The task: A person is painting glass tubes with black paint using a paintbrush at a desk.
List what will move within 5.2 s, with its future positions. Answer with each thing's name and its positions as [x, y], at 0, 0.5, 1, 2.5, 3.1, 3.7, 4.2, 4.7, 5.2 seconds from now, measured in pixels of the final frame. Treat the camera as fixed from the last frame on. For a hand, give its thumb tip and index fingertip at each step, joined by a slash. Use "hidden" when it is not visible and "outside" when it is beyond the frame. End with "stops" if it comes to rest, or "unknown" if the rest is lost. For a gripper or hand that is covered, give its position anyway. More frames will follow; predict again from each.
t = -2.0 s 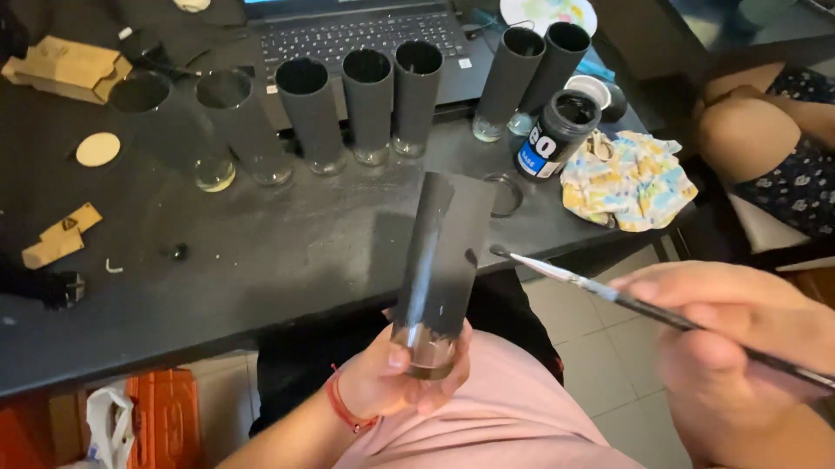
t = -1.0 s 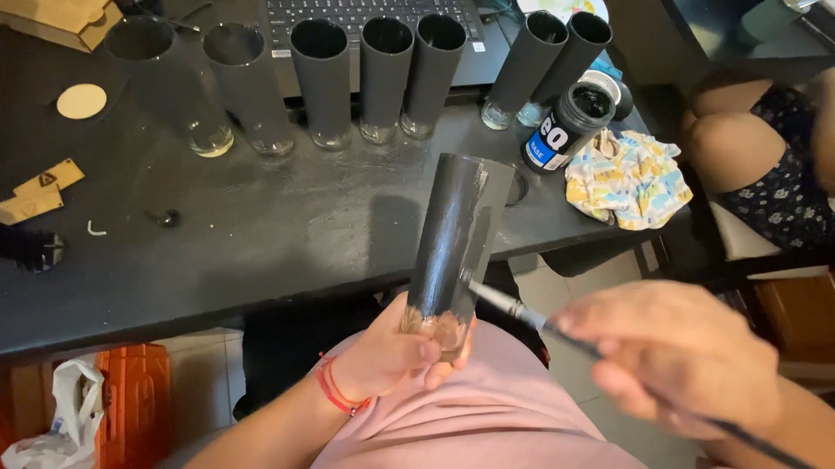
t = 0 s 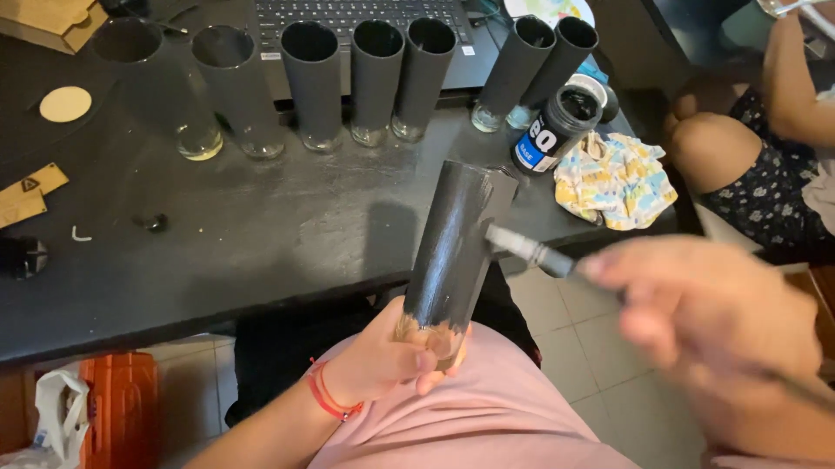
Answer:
black-handled paintbrush: [659, 315] [694, 326] [693, 324] [703, 272] [702, 334] [623, 412] [598, 417] [641, 370] [682, 288]
left hand: [445, 357]/[465, 340] [430, 369]/[468, 346] [424, 368]/[471, 354] [437, 370]/[410, 388] [414, 358]/[468, 354] [410, 351]/[466, 351] [407, 350]/[465, 345] [400, 349]/[461, 347] [393, 366]/[462, 359]
right hand: [630, 312]/[596, 276] [686, 307]/[634, 280] [670, 324]/[642, 288] [698, 263]/[690, 264] [662, 330]/[697, 330] [611, 418]/[581, 378] [594, 438]/[562, 391] [622, 385]/[593, 345] [666, 287]/[696, 296]

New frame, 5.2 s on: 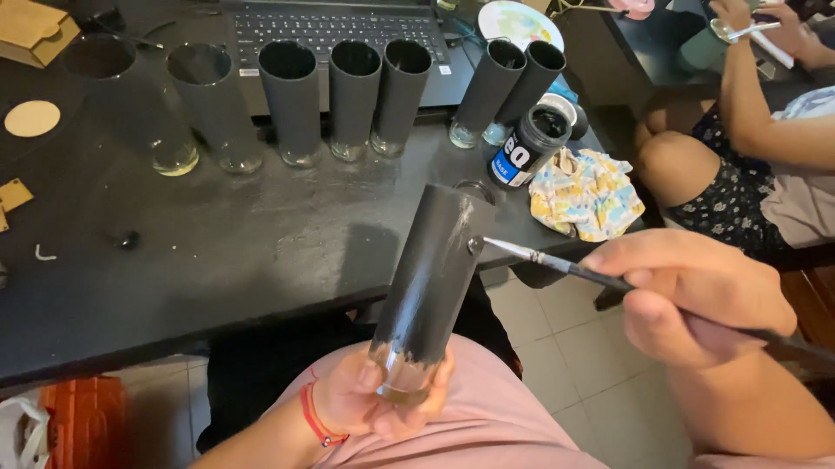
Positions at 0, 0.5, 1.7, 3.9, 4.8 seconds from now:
black-painted glass tube: [431, 292] [426, 295] [432, 314] [431, 306] [411, 326]
black-handled paintbrush: [652, 298] [612, 385] [682, 304] [756, 178] [574, 99]
left hand: [375, 383]/[445, 374] [372, 385]/[438, 383] [371, 406]/[441, 402] [440, 407]/[442, 348] [446, 411]/[427, 343]
right hand: [637, 298]/[665, 306] [599, 401]/[573, 350] [684, 307]/[631, 282] [765, 174]/[757, 176] [546, 107]/[582, 126]

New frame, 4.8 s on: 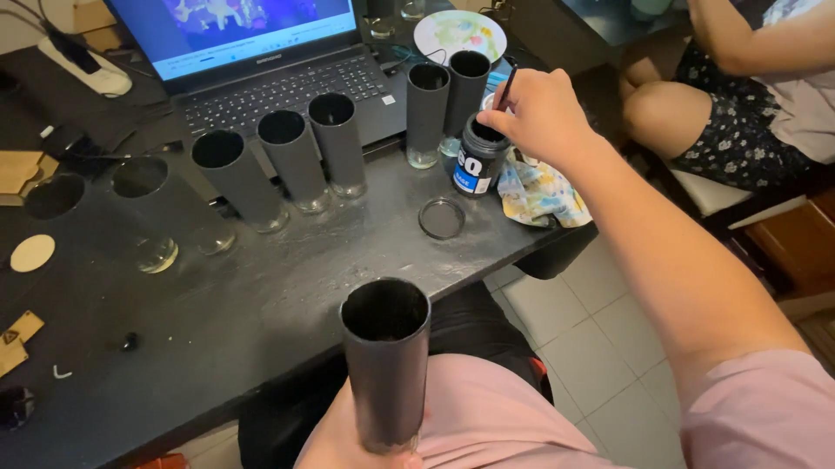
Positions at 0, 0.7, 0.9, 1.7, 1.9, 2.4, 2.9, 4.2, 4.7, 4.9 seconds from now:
black-painted glass tube: [388, 369] [372, 342] [380, 334] [415, 308] [405, 304] [393, 297] [390, 295] [398, 310] [405, 323] [412, 324]
black-handled paintbrush: [501, 102] [572, 64] [620, 84] [597, 301] [587, 345] [575, 403] [579, 339] [586, 374] [612, 295] [605, 356]
left hand: [430, 452]/[413, 379] [409, 431]/[406, 376] [425, 432]/[425, 386] [416, 411]/[449, 380] [407, 406]/[441, 381] [411, 397]/[403, 416] [413, 393]/[406, 411] [400, 413]/[421, 393] [407, 433]/[418, 416] [421, 426]/[423, 415]
right hand: [478, 116]/[517, 126] [586, 34]/[606, 71] [635, 53]/[637, 90] [607, 315]/[607, 287] [562, 349]/[556, 328] [534, 384]/[522, 361] [535, 347]/[533, 326] [552, 369]/[551, 349] [591, 320]/[559, 280] [567, 356]/[578, 336]

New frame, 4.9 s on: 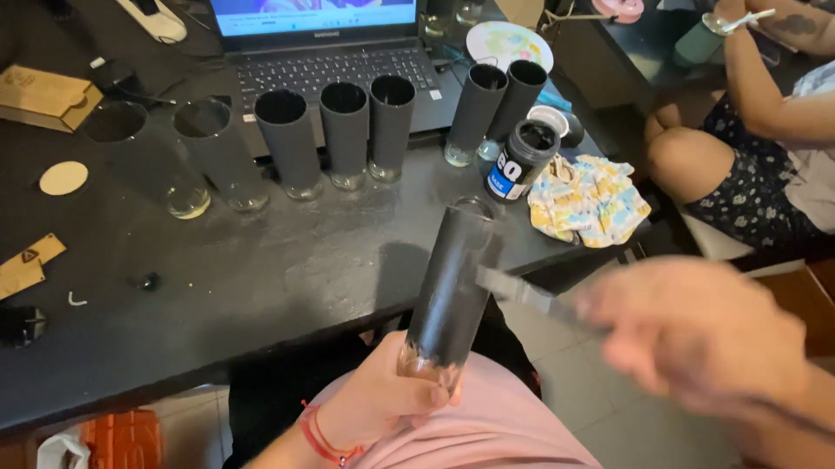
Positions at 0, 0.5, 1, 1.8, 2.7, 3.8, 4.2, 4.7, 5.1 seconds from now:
black-painted glass tube: [450, 301] [448, 306] [449, 310] [445, 307] [443, 305] [416, 309] [414, 313] [414, 312] [431, 296]
black-handled paintbrush: [656, 349] [661, 369] [685, 301] [671, 290] [731, 155] [567, 112] [551, 114] [584, 107] [685, 143]
left hand: [450, 397]/[448, 391] [448, 402]/[447, 392] [427, 408]/[454, 377] [420, 403]/[456, 374] [453, 404]/[450, 377] [445, 408]/[440, 359] [443, 402]/[432, 359] [432, 406]/[425, 367] [440, 386]/[447, 363]
right hand: [619, 345]/[629, 329] [631, 344]/[604, 310] [669, 320]/[659, 279] [670, 298]/[648, 266] [783, 160]/[742, 158] [540, 117]/[561, 130] [528, 128]/[556, 143] [568, 99]/[581, 119] [722, 116]/[717, 137]

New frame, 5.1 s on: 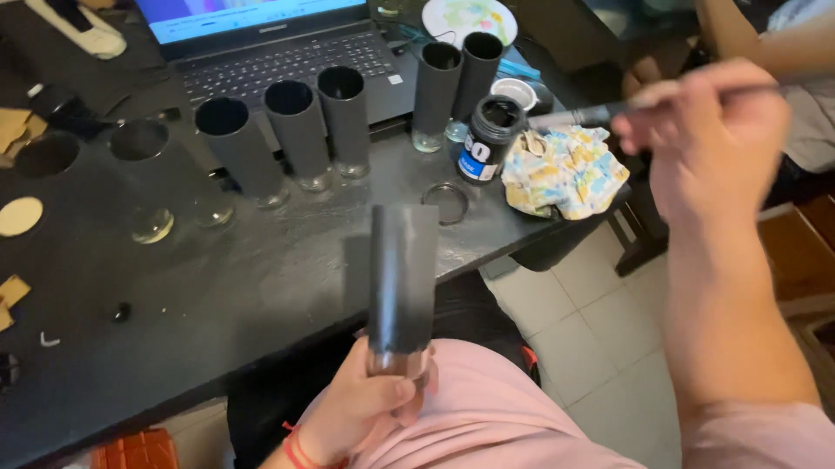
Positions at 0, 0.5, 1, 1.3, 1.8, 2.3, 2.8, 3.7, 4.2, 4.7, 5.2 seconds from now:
black-painted glass tube: [402, 297] [410, 283] [405, 278] [407, 277] [400, 270] [403, 264] [402, 283] [417, 297] [413, 297] stops
black-handled paintbrush: [646, 108] [588, 287] [595, 367] [585, 346] [585, 308] [578, 322] [595, 277] [598, 271] [623, 319] [624, 275] [618, 311]
left hand: [416, 390]/[427, 362] [414, 379]/[441, 351] [421, 380]/[412, 381] [419, 380]/[409, 388] [408, 372]/[409, 389] [419, 364]/[372, 361] [410, 384]/[389, 414] [430, 399]/[402, 393] [421, 398]/[405, 393] [404, 410]/[419, 384] [406, 409]/[415, 389]
right hand: [680, 75]/[678, 97] [577, 299]/[579, 274] [572, 327]/[536, 325] [557, 343]/[578, 329] [589, 338]/[554, 301] [558, 345]/[559, 331] [565, 294]/[560, 266] [589, 291]/[582, 271] [628, 315]/[572, 295] [624, 286]/[618, 263] [654, 366]/[597, 333]

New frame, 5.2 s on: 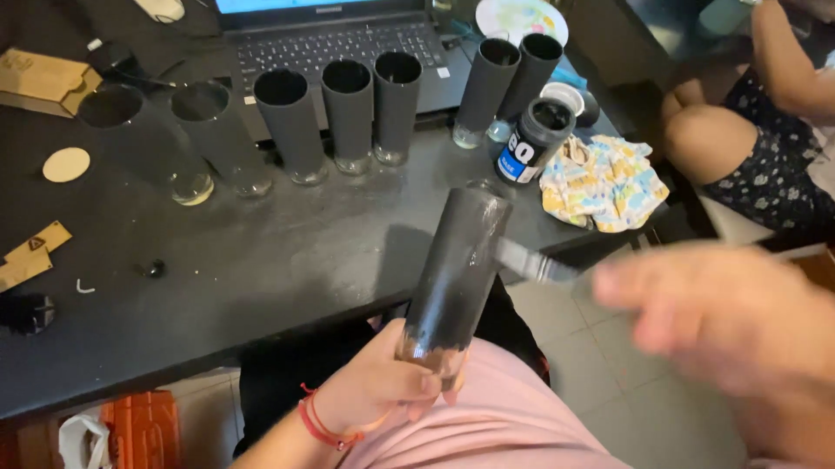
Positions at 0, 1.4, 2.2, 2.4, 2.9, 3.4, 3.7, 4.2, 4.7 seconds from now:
black-painted glass tube: [453, 284] [453, 301] [458, 282] [445, 274] [440, 260] [434, 258] [437, 262] [435, 259] [433, 268]
black-handled paintbrush: [665, 319] [708, 267] [652, 354] [634, 400] [620, 314] [619, 298] [622, 326] [619, 344] [616, 384]
left hand: [443, 389]/[448, 373] [450, 401]/[449, 348] [430, 384]/[465, 363] [431, 378]/[459, 358] [433, 354]/[433, 377] [433, 355]/[413, 382] [415, 354]/[458, 342] [408, 354]/[455, 342] [403, 360]/[452, 349]
right hand: [699, 378]/[641, 339] [782, 307]/[735, 267] [663, 380]/[644, 341] [612, 401]/[573, 358] [605, 327]/[581, 308] [604, 311]/[622, 305] [603, 338]/[618, 339] [614, 348]/[604, 330] [616, 378]/[578, 346]

